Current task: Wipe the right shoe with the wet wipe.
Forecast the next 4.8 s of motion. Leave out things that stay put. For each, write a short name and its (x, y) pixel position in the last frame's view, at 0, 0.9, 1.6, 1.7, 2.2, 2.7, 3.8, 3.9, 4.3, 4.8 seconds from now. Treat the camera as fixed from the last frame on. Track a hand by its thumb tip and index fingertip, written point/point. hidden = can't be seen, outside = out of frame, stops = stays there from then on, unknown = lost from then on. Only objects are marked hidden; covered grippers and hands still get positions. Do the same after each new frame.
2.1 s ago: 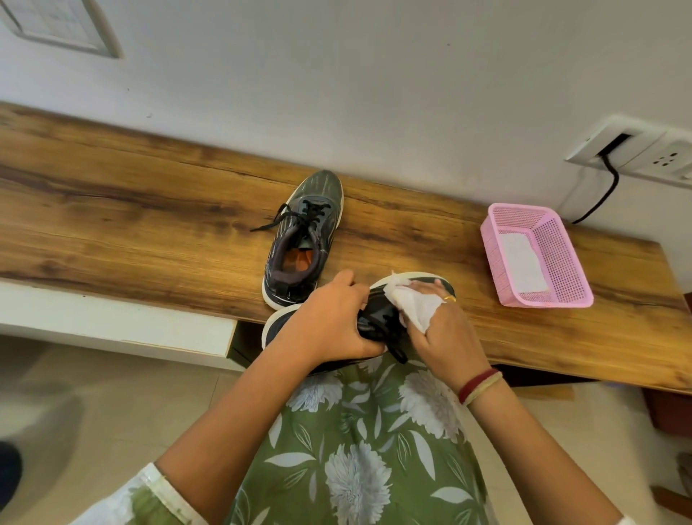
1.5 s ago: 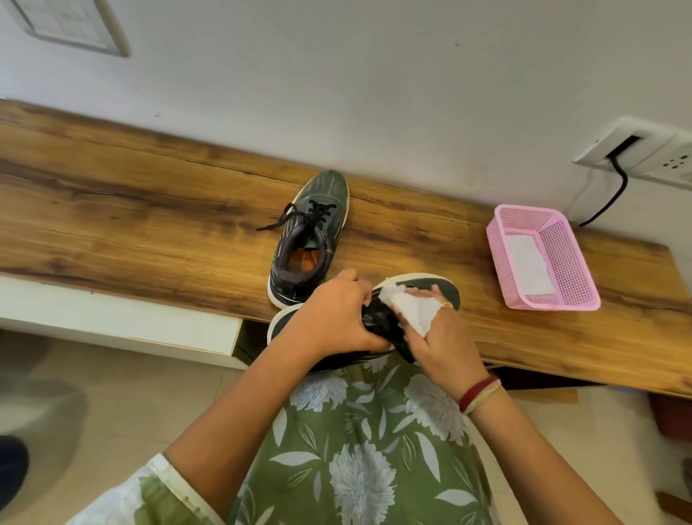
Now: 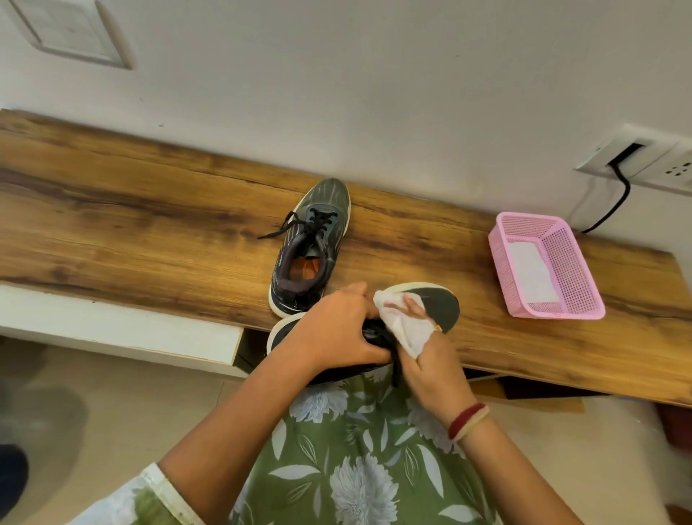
white wet wipe: (404, 320) (400, 312) (458, 320) (458, 320) (465, 312) (493, 326) (465, 319) (452, 318) (447, 309) (430, 311)
left hand: (394, 352)/(379, 332) (396, 350)/(374, 334) (400, 345)/(383, 307) (398, 344)/(382, 306) (399, 353)/(383, 314) (399, 342)/(380, 315) (404, 345)/(387, 309) stops
right hand: (389, 322)/(375, 301) (390, 309)/(376, 302) (446, 308)/(454, 296) (446, 308)/(456, 294) (482, 306)/(473, 303) (505, 322)/(497, 322) (470, 306)/(454, 311) (444, 304)/(438, 299) (440, 297)/(434, 292) (416, 310)/(413, 302)

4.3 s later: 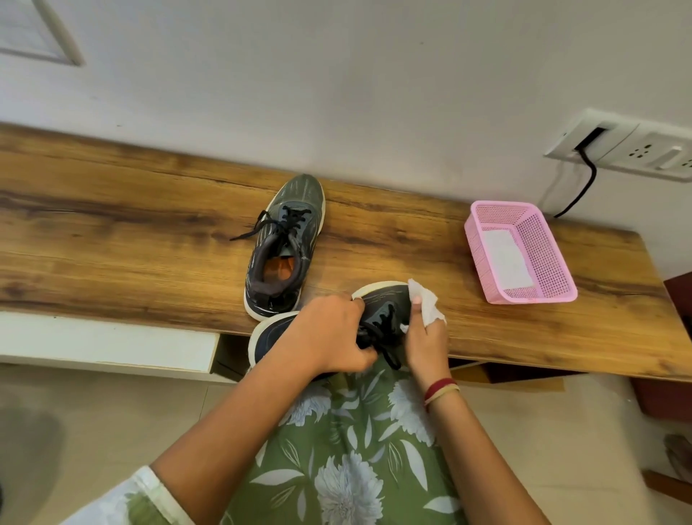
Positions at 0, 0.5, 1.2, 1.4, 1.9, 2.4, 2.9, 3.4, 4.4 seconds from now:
white wet wipe: (425, 302) (408, 305) (450, 317) (420, 309) (418, 307) (420, 306) (419, 308) (473, 331) (407, 307)
left hand: (380, 341)/(361, 311) (379, 341)/(362, 306) (383, 347)/(369, 293) (381, 344)/(367, 291) (382, 348)/(368, 295) (380, 346)/(365, 301) (381, 346)/(365, 299) (384, 350)/(369, 301) (347, 366)/(363, 313)
right hand: (417, 290)/(412, 286) (394, 305)/(391, 297) (459, 305)/(447, 308) (414, 301)/(402, 302) (404, 307)/(417, 296) (405, 301)/(410, 291) (406, 304)/(412, 296) (483, 322)/(472, 325) (391, 303)/(379, 294)

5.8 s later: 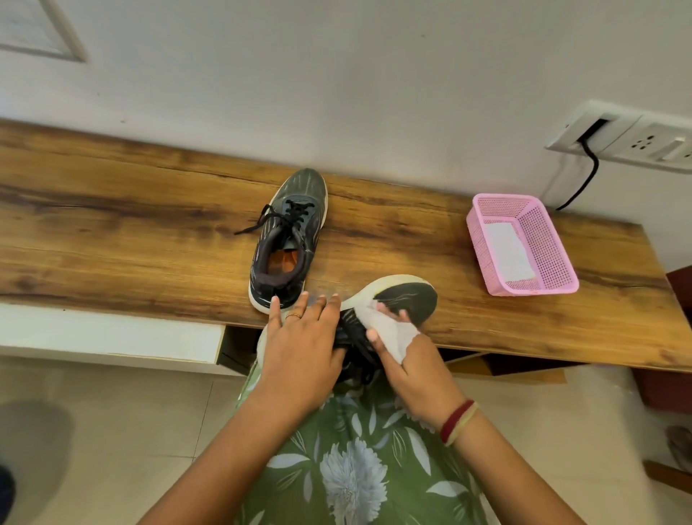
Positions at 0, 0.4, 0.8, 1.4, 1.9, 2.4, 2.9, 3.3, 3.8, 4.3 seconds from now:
white wet wipe: (388, 327) (391, 330) (451, 299) (408, 302) (399, 301) (447, 285) (412, 295) (387, 313) (373, 322) (341, 343)
left hand: (345, 331)/(338, 278) (342, 328)/(338, 275) (351, 336)/(344, 278) (344, 323)/(341, 280) (343, 320)/(341, 283) (344, 324)/(343, 282) (343, 322)/(343, 288) (329, 335)/(328, 324) (305, 356)/(315, 338) (309, 362)/(302, 339)
right hand: (369, 325)/(361, 301) (381, 321)/(358, 324) (447, 283)/(434, 292) (392, 299)/(384, 293) (387, 295)/(381, 306) (433, 276)/(425, 282) (399, 286)/(387, 299) (378, 305)/(357, 299) (358, 319)/(339, 302) (323, 348)/(323, 319)

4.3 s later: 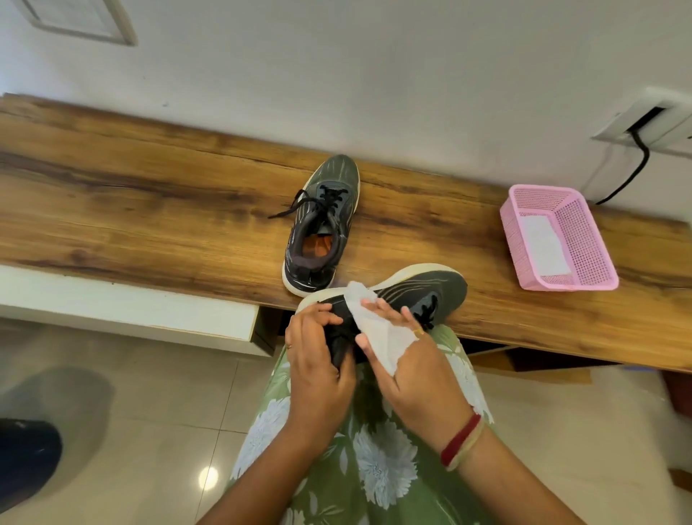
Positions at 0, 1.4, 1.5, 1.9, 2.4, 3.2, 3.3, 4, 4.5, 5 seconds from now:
white wet wipe: (378, 326) (448, 296) (412, 296) (367, 315) (365, 315) (345, 320) (354, 333) (353, 317) (360, 320) (382, 327)
left hand: (346, 342)/(340, 320) (344, 342)/(339, 326) (344, 342)/(338, 325) (347, 344)/(335, 326) (345, 348)/(332, 333) (343, 347)/(328, 341) (345, 350)/(330, 341) (344, 351)/(309, 291) (346, 354)/(306, 289) (344, 356)/(313, 289)
right hand: (363, 328)/(359, 302) (437, 289)/(435, 288) (408, 316)/(406, 295) (368, 345)/(353, 309) (354, 339)/(339, 310) (339, 346)/(327, 319) (338, 356)/(325, 329) (337, 340)/(333, 315) (343, 338)/(337, 317) (376, 319)/(356, 329)

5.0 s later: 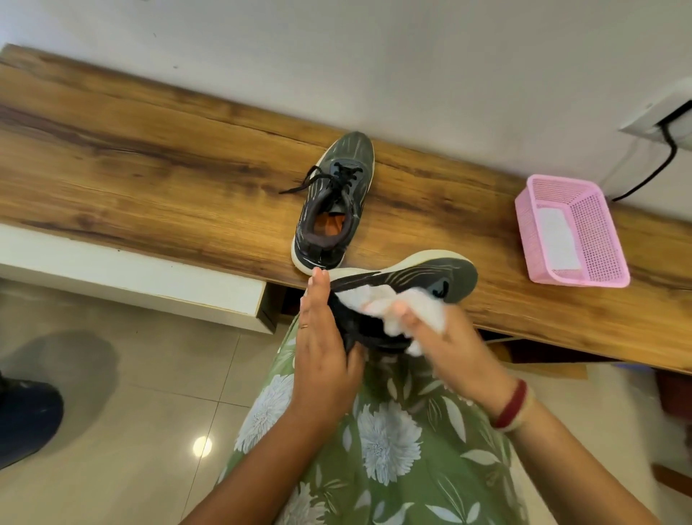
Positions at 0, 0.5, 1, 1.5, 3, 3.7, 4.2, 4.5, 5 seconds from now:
dark grey sneaker with white sole: (389, 297) (384, 320) (388, 293) (388, 294) (393, 294) (393, 297) (397, 297) (391, 301) (397, 300)
white wet wipe: (398, 308) (391, 272) (369, 297) (372, 297) (370, 317) (373, 297) (378, 300) (464, 282) (410, 313)
left hand: (355, 335)/(327, 266) (362, 324)/(323, 266) (354, 332)/(324, 265) (354, 331)/(327, 269) (360, 330)/(327, 270) (367, 328)/(329, 271) (365, 328)/(331, 271) (380, 327)/(334, 273) (380, 324)/(341, 275)
right hand: (393, 299)/(370, 309) (408, 239)/(388, 241) (366, 314)/(358, 290) (370, 304)/(361, 281) (374, 334)/(345, 309) (373, 306)/(351, 291) (378, 312)/(361, 294) (447, 275)/(434, 261) (408, 328)/(388, 303)

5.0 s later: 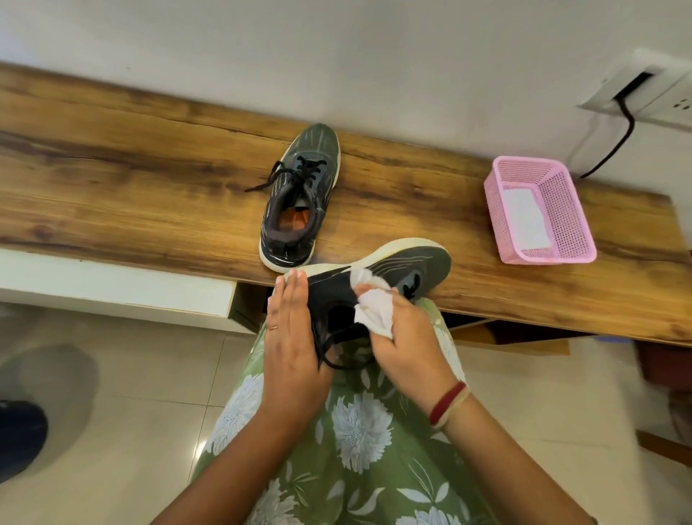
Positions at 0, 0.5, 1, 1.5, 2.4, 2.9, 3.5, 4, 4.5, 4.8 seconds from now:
white wet wipe: (373, 302) (376, 304) (378, 306) (420, 275) (377, 281) (375, 279) (444, 259) (394, 290) (463, 249) (398, 279)
left hand: (339, 315)/(301, 269) (333, 324)/(302, 272) (331, 327)/(304, 276) (338, 332)/(312, 279) (336, 334)/(312, 281) (337, 335)/(314, 280) (331, 330)/(311, 277) (332, 327)/(312, 275) (331, 325)/(311, 274) (342, 325)/(316, 275)
right hand: (371, 317)/(352, 293) (376, 319)/(355, 296) (375, 317)/(355, 302) (403, 274)/(390, 266) (377, 299)/(357, 277) (376, 292)/(354, 274) (433, 259)/(422, 243) (391, 300)/(374, 288) (450, 243)/(443, 237) (388, 274)/(377, 271)

